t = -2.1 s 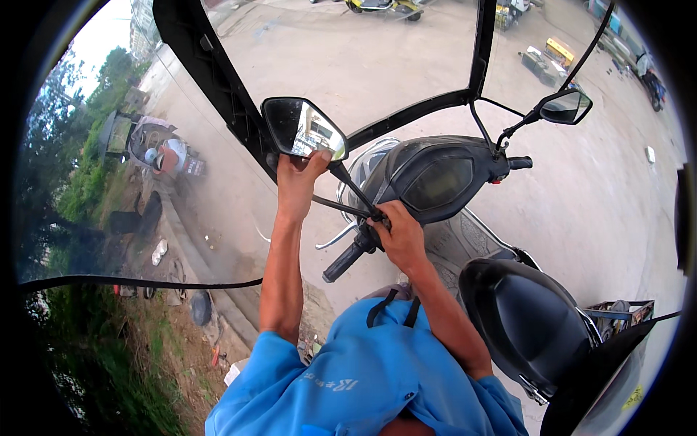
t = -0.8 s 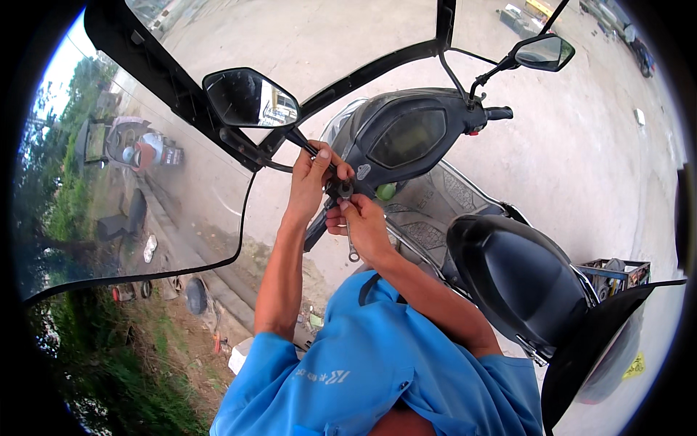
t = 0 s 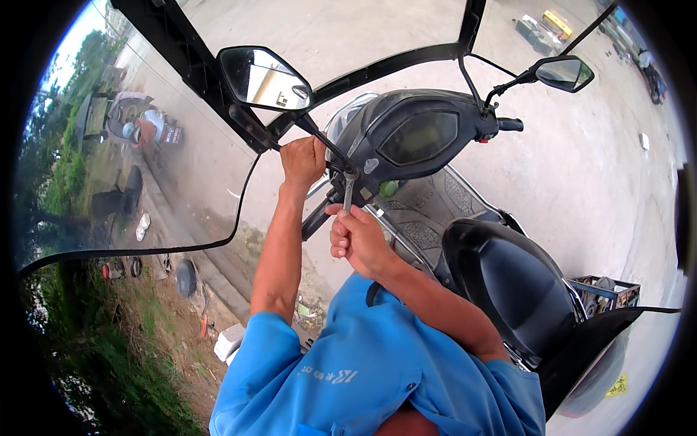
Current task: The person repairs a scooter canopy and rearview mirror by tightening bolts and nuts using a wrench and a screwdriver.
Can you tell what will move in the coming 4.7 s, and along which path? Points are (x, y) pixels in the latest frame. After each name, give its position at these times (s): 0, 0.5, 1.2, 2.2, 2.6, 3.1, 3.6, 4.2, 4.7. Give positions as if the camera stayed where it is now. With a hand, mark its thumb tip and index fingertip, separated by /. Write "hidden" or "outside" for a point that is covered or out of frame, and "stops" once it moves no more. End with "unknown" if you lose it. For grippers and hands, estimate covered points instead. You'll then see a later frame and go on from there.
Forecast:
black rearview mirror: (265, 78) (262, 231) (445, 142) (325, 61) (327, 56) (326, 48) (318, 43) (277, 60) (241, 93)
metal combination wrench: (347, 198) (382, 172) (317, 132) (362, 122) (346, 116) (342, 113) (339, 107) (320, 117) (304, 129)
left hand: (323, 134)/(316, 150) (326, 137)/(319, 150) (370, 173)/(371, 158) (334, 143)/(332, 144) (287, 148)/(281, 139) (291, 136)/(288, 125) (298, 135)/(296, 126) (297, 139)/(295, 130) (293, 139)/(293, 129)
right hand: (339, 213)/(330, 213) (399, 165)/(397, 172) (314, 140)/(307, 117) (345, 140)/(353, 114) (330, 130)/(334, 107) (328, 120)/(331, 98) (324, 117)/(325, 91) (312, 129)/(300, 108) (303, 145)/(283, 129)

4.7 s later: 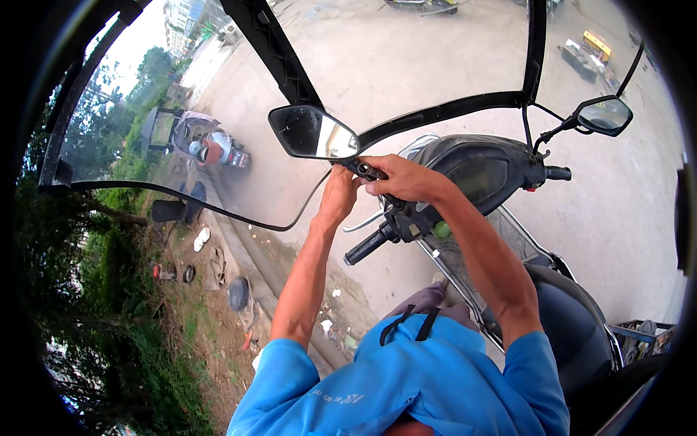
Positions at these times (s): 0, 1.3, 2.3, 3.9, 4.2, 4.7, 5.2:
black rearview mirror: (314, 133) (403, 90) (284, 206) (284, 216) (423, 280) (318, 120) (374, 278)
metal combination wrench: (372, 174) (430, 140) (445, 171) (460, 168) (461, 166) (465, 161) (469, 161)
left hand: (361, 180)/(362, 171) (413, 157)/(408, 135) (348, 194)/(346, 202) (359, 207)/(355, 205) (416, 234)/(422, 222) (375, 163)/(376, 159) (407, 226)/(406, 221)
right hand: (370, 189)/(353, 172) (405, 147)/(411, 147) (435, 180)/(443, 169) (448, 173)/(451, 171) (452, 168)/(455, 167) (459, 159)/(453, 166) (463, 156)/(457, 164)

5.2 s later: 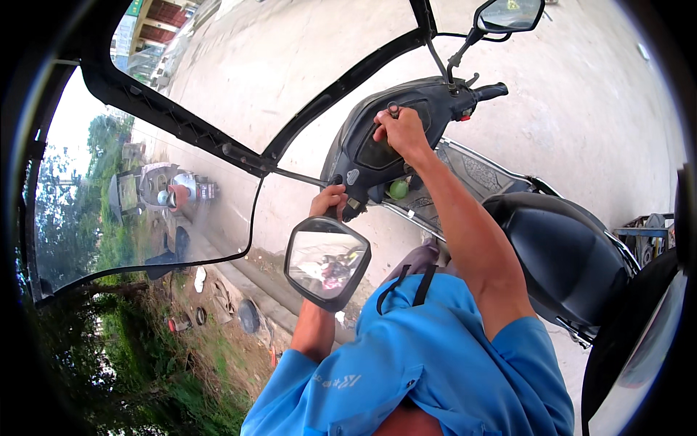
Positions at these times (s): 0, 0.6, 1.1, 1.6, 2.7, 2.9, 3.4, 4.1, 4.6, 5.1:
black rearview mirror: (327, 263) (467, 196) (442, 185) (448, 169) stops
black rearview mirror: (509, 14) (509, 14) (509, 14) (509, 14) outside (502, 0) (503, 1) (502, 0) outside outside
metal combination wrench: (389, 116) (512, 243) (495, 343) (463, 190) (460, 93) (478, 112) (475, 119) (452, 120) (476, 116) (469, 91)
left hand: (339, 203)/(334, 199) (439, 239)/(437, 241) (432, 210)/(428, 210) (448, 202)/(451, 195) (480, 43)/(473, 57) (482, 44)/(474, 55) (482, 40)/(473, 54) (483, 42)/(472, 57) (464, 32)/(455, 50) (468, 36)/(459, 49)
right hand: (380, 114)/(378, 123) (515, 225)/(509, 220) (497, 343)/(494, 338) (481, 199)/(477, 190) (459, 98)/(460, 101) (477, 105)/(474, 110) (479, 116)/(477, 121) (450, 129)/(452, 120) (495, 113)/(499, 117) (478, 60)/(478, 64)

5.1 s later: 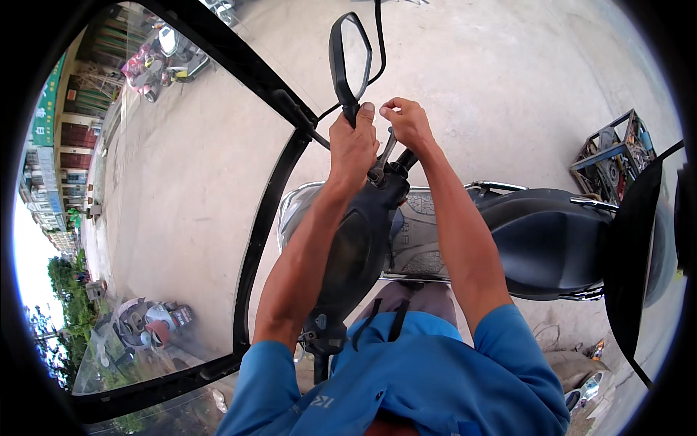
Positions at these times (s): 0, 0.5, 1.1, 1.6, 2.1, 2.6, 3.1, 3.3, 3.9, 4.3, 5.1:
black rearview mirror: (351, 59) (343, 57) (340, 57) (336, 56) (343, 56) (339, 56) (341, 55) stops
metal combination wrench: (387, 150) (372, 139) (419, 206) (389, 203) (386, 196) (375, 214) (399, 192) (403, 181) (394, 186) (387, 199) (366, 215)
left hand: (367, 103)/(363, 126) (360, 101)/(359, 119) (359, 102)/(349, 126) (355, 100)/(346, 124) (359, 99)/(356, 123) stops
right hand: (384, 111)/(385, 113) (364, 96)/(367, 102) (439, 209)/(427, 216) (402, 217)/(396, 216) (392, 204)/(386, 216) (370, 225)/(360, 230) (408, 196)/(395, 205) (416, 187)/(408, 199) (405, 194)/(397, 204) (390, 204)/(380, 206) (362, 233)/(352, 228)

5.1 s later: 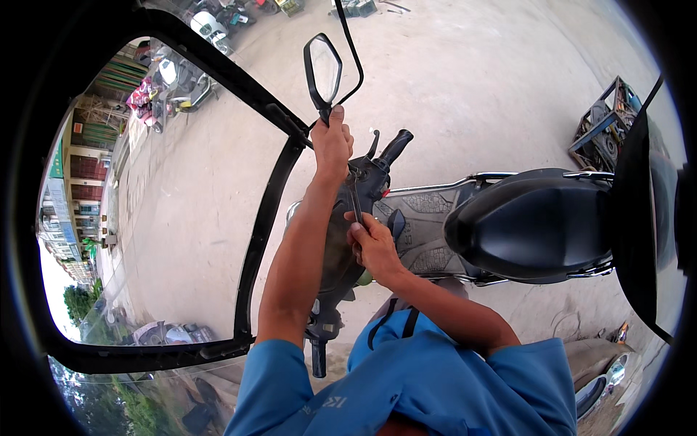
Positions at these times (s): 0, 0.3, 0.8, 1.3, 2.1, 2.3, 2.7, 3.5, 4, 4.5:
black rearview mirror: (322, 70) (323, 68) (322, 70) (328, 69) (320, 69) (319, 70) (343, 68) (309, 69) (306, 70) (313, 70)
metal combination wrench: (356, 207) (381, 190) (388, 165) (375, 190) (387, 164) (384, 159) (369, 195) (385, 165) (378, 143) (390, 120)
right hand: (354, 223)/(346, 221) (393, 188)/(386, 204) (399, 161)/(399, 180) (382, 198)/(372, 203) (399, 164)/(397, 174) (392, 157)/(392, 165) (369, 206)/(363, 207) (385, 162)/(390, 172) (363, 128)/(369, 128) (388, 104)/(390, 110)

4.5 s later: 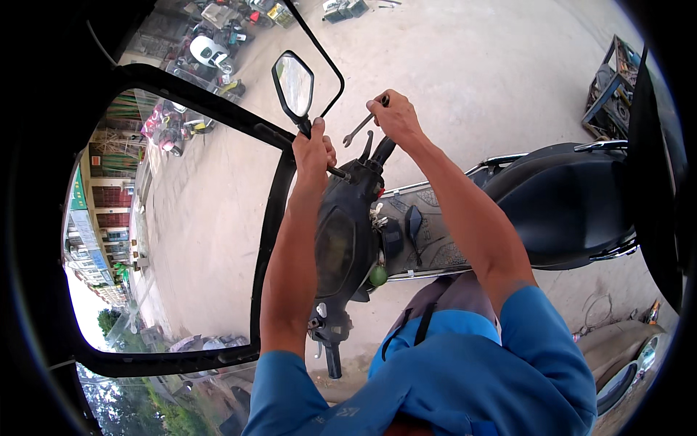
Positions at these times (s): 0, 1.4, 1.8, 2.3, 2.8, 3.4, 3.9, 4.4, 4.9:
black rearview mirror: (293, 85) (379, 110) (367, 123) (341, 183) (327, 183) (335, 145) (389, 111) (401, 111) (414, 79)
metal combination wrench: (365, 122) (403, 160) (408, 178) (450, 184) (466, 195) (555, 208) (548, 221) stops
left hand: (319, 119)/(319, 135) (374, 141)/(364, 126) (356, 140)/(354, 141) (355, 165)/(350, 174) (348, 176)/(344, 169) (336, 165)/(333, 158) (339, 277)/(303, 269) (272, 336)/(273, 330) (268, 337)/(273, 332)
right hand: (371, 104)/(377, 109) (390, 178)/(399, 178) (402, 198)/(407, 203) (442, 200)/(444, 205) (461, 204)/(460, 219) (559, 222)/(561, 212) (458, 199)/(465, 171) (319, 152)/(325, 151) (318, 125)/(339, 142)

